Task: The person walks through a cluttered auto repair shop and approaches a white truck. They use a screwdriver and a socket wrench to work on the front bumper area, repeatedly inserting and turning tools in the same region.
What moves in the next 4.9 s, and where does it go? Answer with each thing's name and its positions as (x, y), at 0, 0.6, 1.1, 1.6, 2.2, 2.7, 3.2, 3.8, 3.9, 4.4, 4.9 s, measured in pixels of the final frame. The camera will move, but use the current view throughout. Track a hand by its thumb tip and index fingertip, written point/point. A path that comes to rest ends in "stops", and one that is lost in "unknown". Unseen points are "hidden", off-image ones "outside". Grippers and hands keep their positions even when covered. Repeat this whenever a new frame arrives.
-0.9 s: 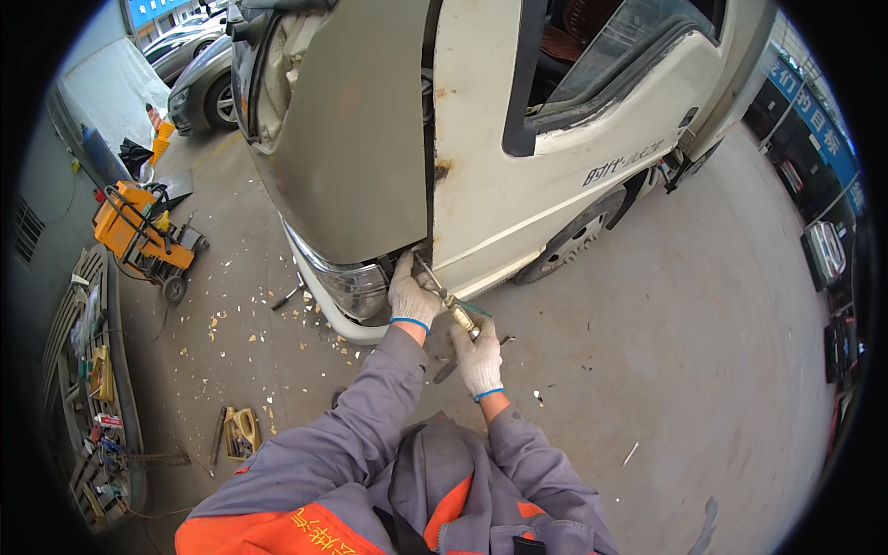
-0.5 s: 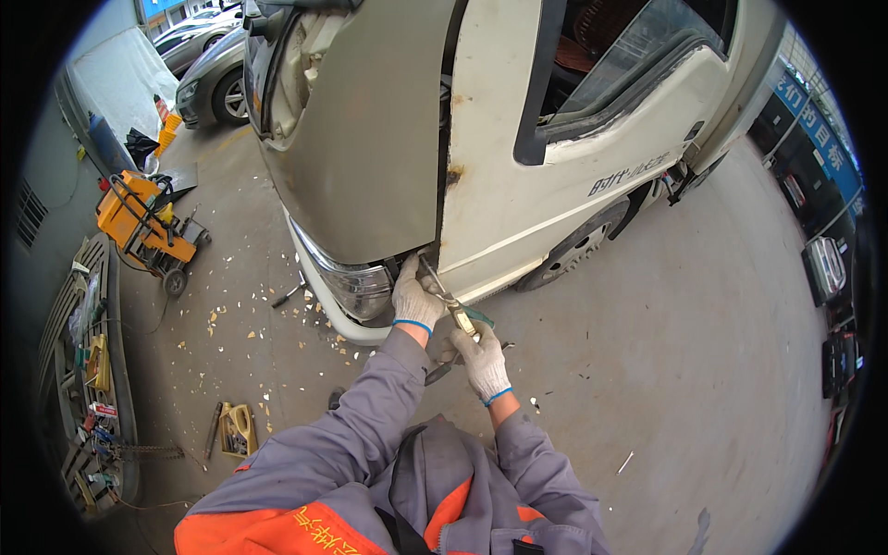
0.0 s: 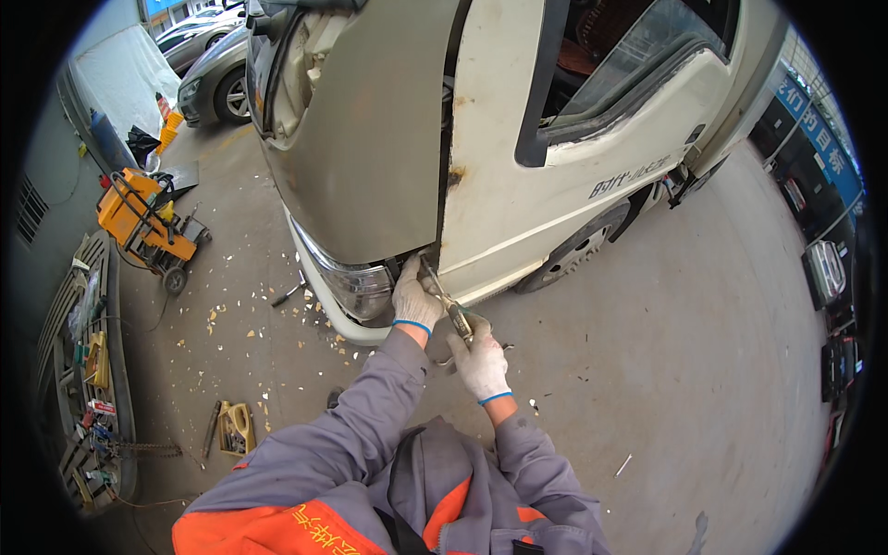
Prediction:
left hand: (415, 254)/(420, 258) (413, 255)/(418, 265) (419, 263)/(419, 275) (423, 266)/(421, 273) (427, 268)/(424, 274) (426, 267)/(424, 273) (425, 264)/(424, 268) (422, 263)/(423, 267) (424, 264)/(425, 267) (421, 263)/(423, 269) (411, 259)/(414, 270)
right hand: (455, 336)/(469, 319) (453, 334)/(466, 320) (453, 339)/(468, 316) (465, 327)/(480, 316) (470, 322)/(476, 323) (468, 320)/(473, 322) (473, 319)/(481, 318) (473, 318)/(474, 322) (475, 318)/(475, 322) (465, 324)/(477, 320) (457, 317)/(466, 319)

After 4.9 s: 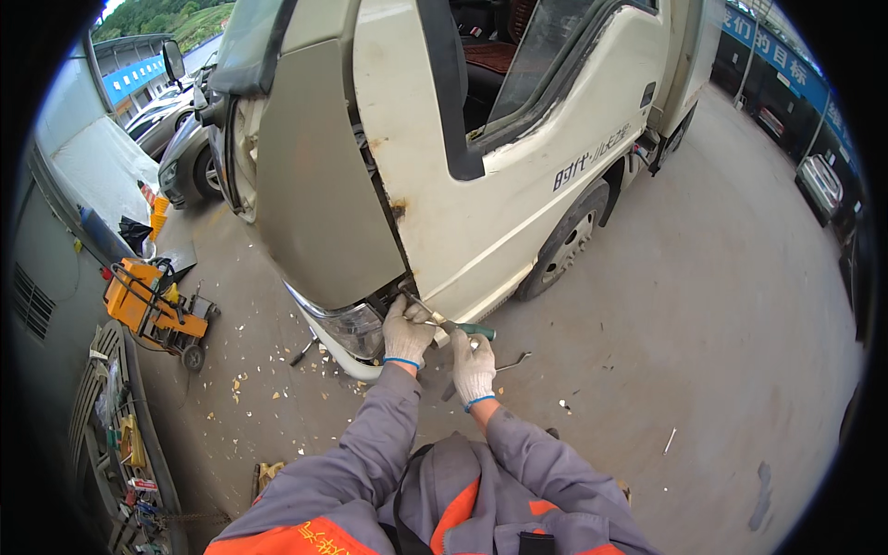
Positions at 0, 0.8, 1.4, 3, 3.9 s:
right hand: (451, 336)/(463, 336) (446, 340)/(462, 332) (446, 349)/(461, 331) (453, 354)/(463, 347) (452, 355)/(457, 341)

